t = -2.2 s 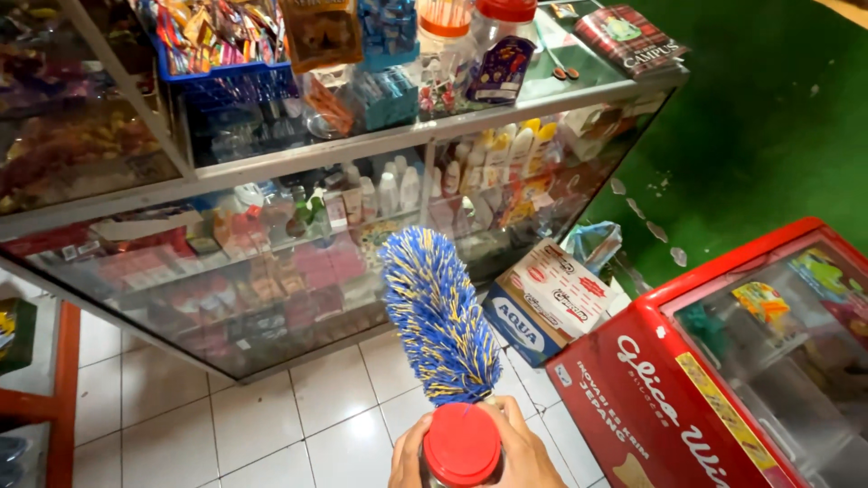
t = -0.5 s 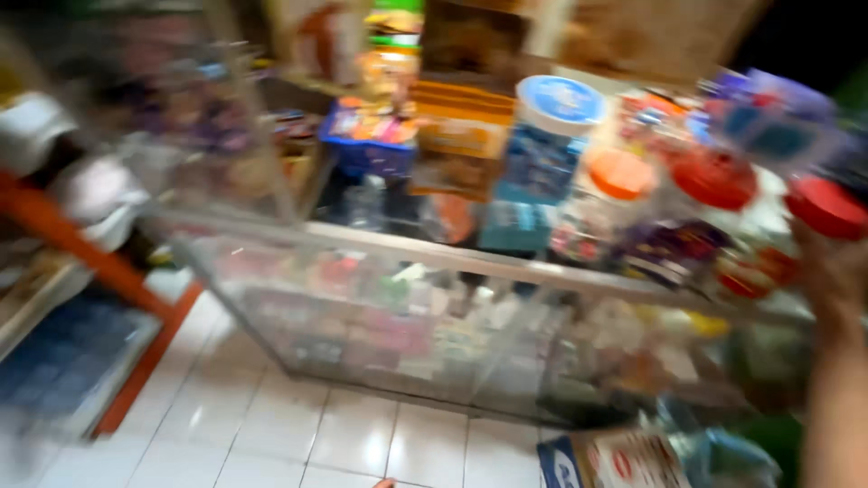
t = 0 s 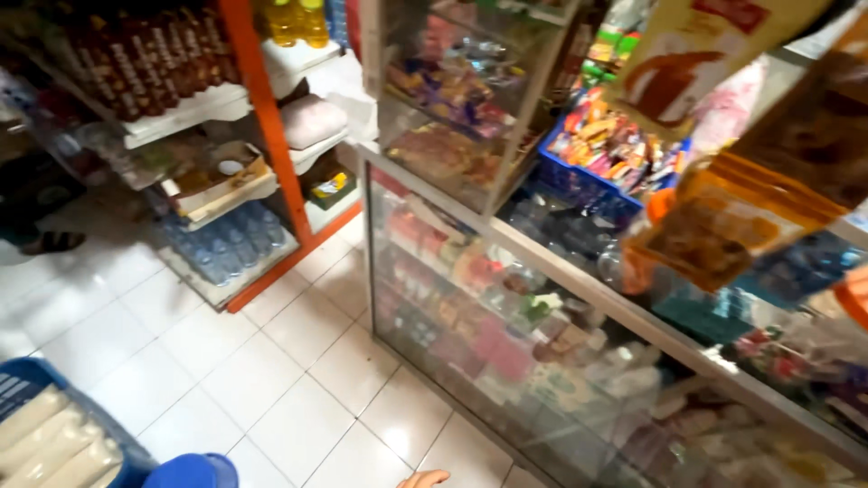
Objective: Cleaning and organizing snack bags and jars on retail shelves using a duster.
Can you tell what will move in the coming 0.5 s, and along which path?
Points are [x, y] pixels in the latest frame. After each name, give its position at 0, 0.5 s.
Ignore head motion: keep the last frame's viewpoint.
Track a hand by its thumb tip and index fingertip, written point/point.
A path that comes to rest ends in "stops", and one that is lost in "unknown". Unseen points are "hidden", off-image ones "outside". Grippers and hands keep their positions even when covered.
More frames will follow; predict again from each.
left hand: outside/[441, 477] outside/[362, 469]

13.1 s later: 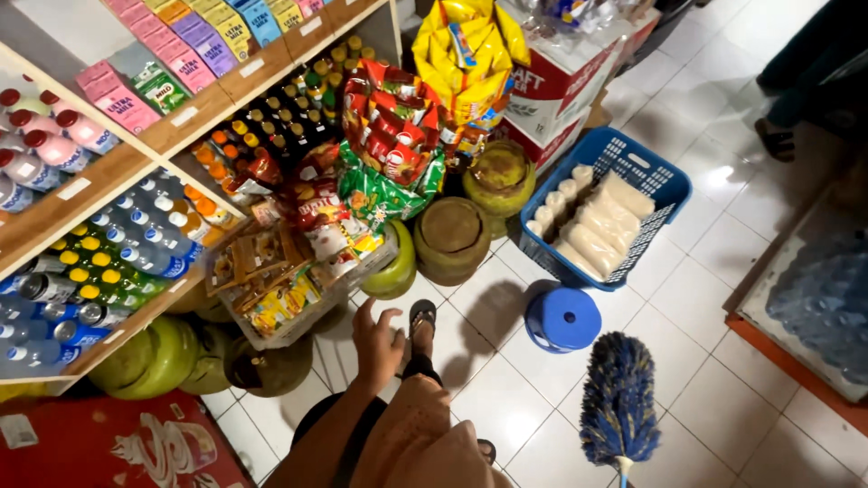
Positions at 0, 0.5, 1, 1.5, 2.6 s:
blue and yellow duster: hidden hidden [506, 169] [375, 33] [375, 20]
left hand: [400, 331]/[397, 312] [332, 215]/[318, 195] [323, 207]/[315, 174] [284, 189]/[280, 169] [375, 201]/[377, 196]

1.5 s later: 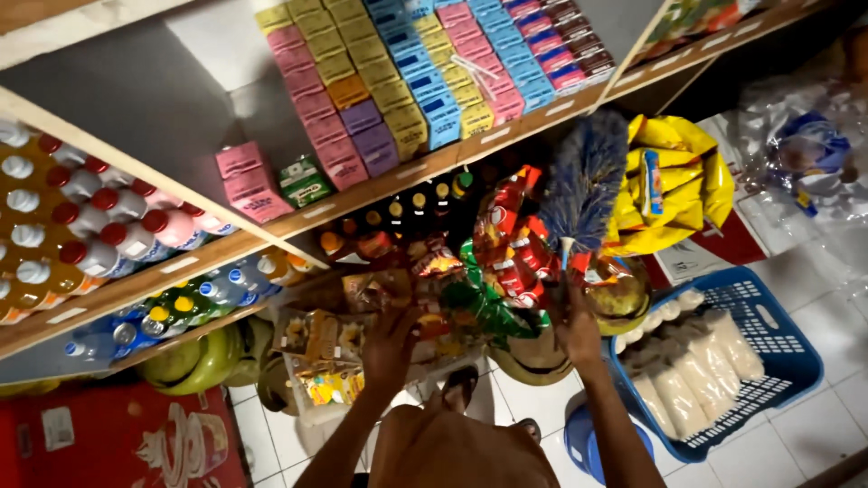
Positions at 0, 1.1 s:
blue and yellow duster: [585, 183] [602, 190]
left hand: [413, 334]/[417, 311] [507, 373]/[510, 364]
right hand: [550, 308]/[566, 276] [547, 395]/[550, 380]

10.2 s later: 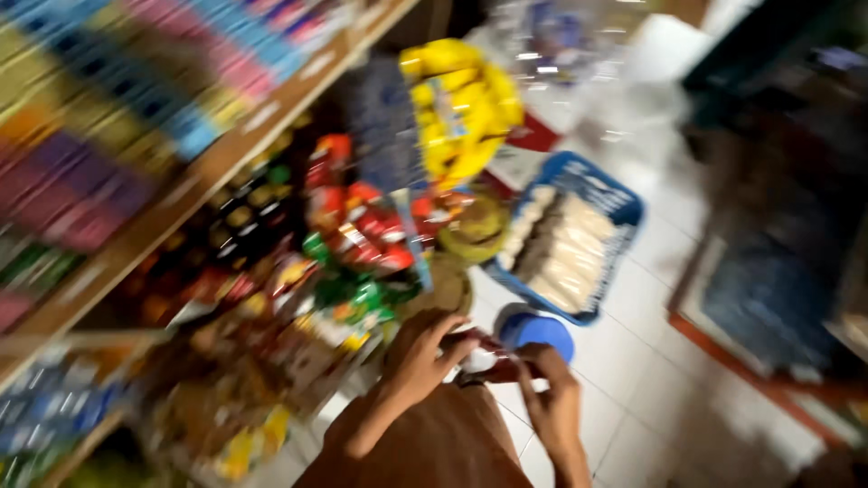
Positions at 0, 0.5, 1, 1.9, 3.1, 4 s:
red snack bag: [488, 361] [455, 361] [391, 384] [440, 388] [469, 359] [519, 347]
red snack bag: hidden hidden [317, 294] [479, 348] [514, 419] [570, 433]
red snack bag: hidden [186, 294] [186, 294] [198, 295] [435, 307] [493, 274]
left hand: [471, 342]/[460, 322] [298, 295]/[279, 255] [301, 324]/[294, 307] [220, 311]/[213, 293] [411, 303]/[419, 300] [483, 308]/[473, 274]
right hand: [515, 367]/[514, 357] [489, 362]/[492, 350] [434, 374]/[430, 362] [480, 376]/[474, 367] [520, 346]/[517, 339] [531, 328]/[525, 320]

